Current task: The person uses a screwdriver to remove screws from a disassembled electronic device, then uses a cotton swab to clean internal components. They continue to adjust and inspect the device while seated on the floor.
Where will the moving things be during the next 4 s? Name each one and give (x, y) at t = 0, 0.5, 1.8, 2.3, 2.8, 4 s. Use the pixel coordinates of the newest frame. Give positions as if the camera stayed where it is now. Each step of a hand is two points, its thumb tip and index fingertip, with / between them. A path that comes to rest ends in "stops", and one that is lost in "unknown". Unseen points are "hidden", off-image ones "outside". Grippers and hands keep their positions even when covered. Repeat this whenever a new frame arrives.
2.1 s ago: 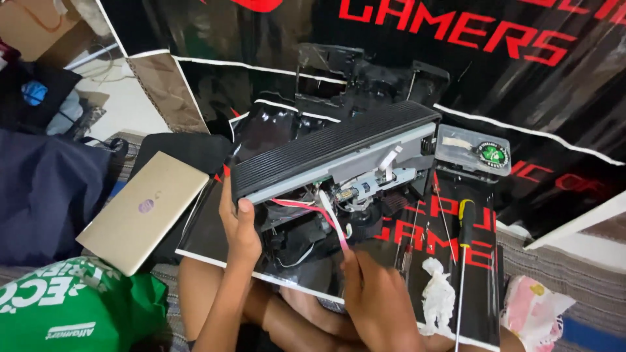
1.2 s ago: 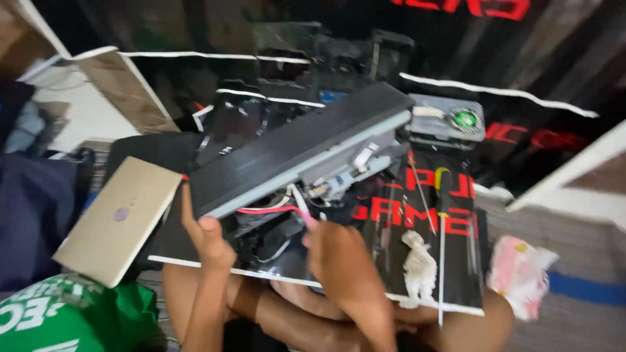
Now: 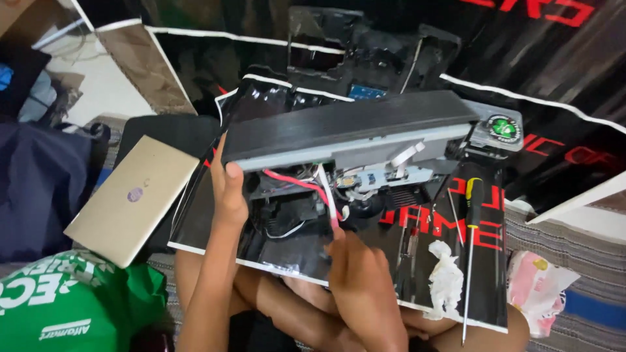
opened black projector: (342, 164) (346, 168) (344, 175) (340, 172) (340, 164) (285, 186)
pink and white toothbrush: (335, 223) (327, 214) (337, 202) (336, 203) (361, 234) (442, 230)
left hand: (230, 167)/(243, 122) (235, 165)/(243, 123) (233, 172)/(253, 139) (232, 169)/(248, 135) (230, 157)/(248, 128) (161, 163)/(193, 149)
right hand: (338, 236)/(329, 252) (329, 223)/(313, 246) (345, 228)/(351, 231) (341, 220)/(352, 235) (371, 258)/(363, 243) (472, 209)/(500, 209)

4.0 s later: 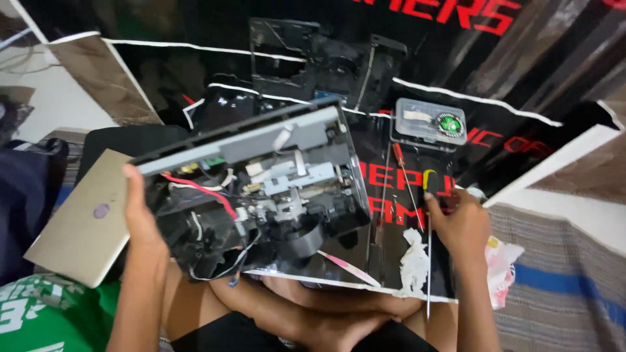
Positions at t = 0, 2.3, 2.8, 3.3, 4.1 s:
opened black projector: (256, 189) (255, 170) (256, 173) (266, 180) (275, 182)
long black and yellow screwdriver: (429, 238) hidden hidden hidden (448, 246)
left hand: (130, 174)/(162, 159) (175, 172)/(182, 159) (174, 181)/(177, 155) (185, 173)/(183, 159) (185, 167)/(212, 151)

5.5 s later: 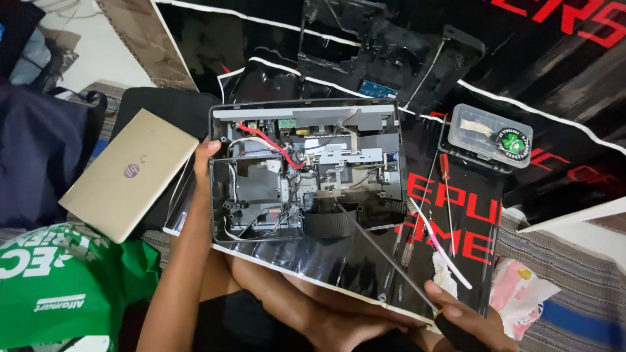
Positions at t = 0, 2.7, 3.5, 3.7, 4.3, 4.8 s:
opened black projector: (307, 169) (321, 206) (331, 204) (330, 196) (335, 206) (356, 220)
long black and yellow screwdriver: (416, 288) (554, 302) (533, 167) (453, 105) (461, 122) (518, 293)
left hand: (219, 142)/(236, 124) (225, 188)/(239, 133) (244, 169)/(254, 136) (249, 160)/(263, 151) (258, 141)/(272, 148) (275, 166)/(268, 134)
right hand: (449, 341)/(442, 311) outside (596, 157)/outside (506, 88)/(535, 71) (530, 121)/(565, 96) outside/(579, 324)

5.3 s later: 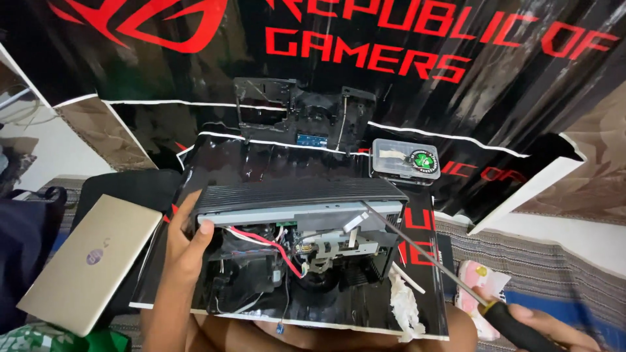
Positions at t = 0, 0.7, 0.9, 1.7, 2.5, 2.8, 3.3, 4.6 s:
opened black projector: (301, 244) (293, 236) (289, 234) (292, 236) (287, 238) stops
long black and yellow screwdriver: (460, 284) (442, 267) (443, 267) (437, 269) (423, 279) (402, 280) (419, 270) (445, 271)
left hand: (209, 221)/(216, 189) (205, 211)/(213, 181) (201, 209)/(210, 181) (202, 211)/(213, 182) (205, 220)/(212, 189) (204, 216)/(212, 186) (205, 217)/(214, 188) (207, 223)/(213, 195)
right hand: (520, 343)/(517, 307) (510, 348)/(550, 328) (558, 325)/(504, 290) (501, 336)/(545, 322) (475, 336)/(500, 350) (463, 289)/(473, 316) (464, 297)/(502, 318) (511, 293)/(520, 310)

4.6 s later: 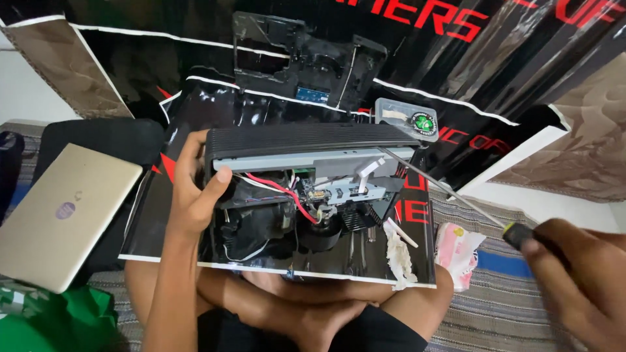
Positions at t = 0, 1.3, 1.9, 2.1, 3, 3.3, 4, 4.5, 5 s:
opened black projector: (307, 189) (314, 182) (302, 186) (303, 187) (292, 192) (290, 190) (284, 190) stops
long black and yellow screwdriver: (486, 214) (475, 218) (535, 223) (458, 207) (419, 217) stops
red-handled screwdriver: (404, 198) (404, 198) (404, 198) (404, 198) (404, 198) (404, 198) (404, 198) (396, 185) (576, 258)
left hand: (227, 167)/(226, 140) (240, 183)/(220, 156) (225, 177)/(215, 151) (223, 186)/(213, 156) (210, 192)/(198, 162) (210, 192)/(197, 161) (207, 190)/(194, 160) stops
right hand: (525, 240)/(528, 255) (497, 251)/(520, 260) (558, 273)/(572, 257) (468, 243)/(472, 235) (429, 224)/(460, 201) (423, 234)/(484, 234) (515, 215)/(508, 219) (379, 147)/(390, 163) (607, 255)/(555, 251)

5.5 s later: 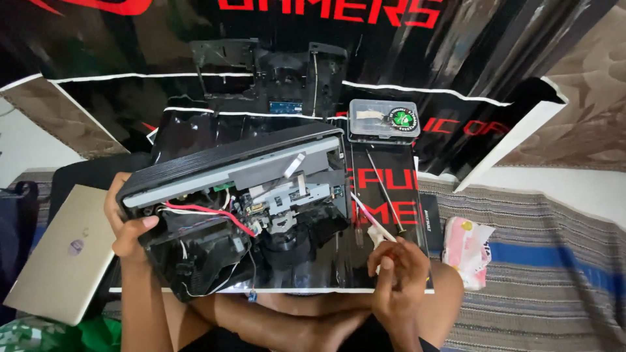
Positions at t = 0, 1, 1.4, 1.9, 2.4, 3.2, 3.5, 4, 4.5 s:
red-handled screwdriver: (503, 240) (366, 213) (366, 200) (359, 193) (359, 192) (355, 190) (354, 192) (358, 185) (335, 180)
right hand: (387, 261)/(401, 241) (399, 244)/(402, 230) (387, 222)/(385, 203) (382, 216)/(379, 198) (389, 216)/(384, 198) (375, 212)/(383, 209) (380, 218)/(392, 227) (383, 190)/(411, 231) (361, 189)/(375, 189)

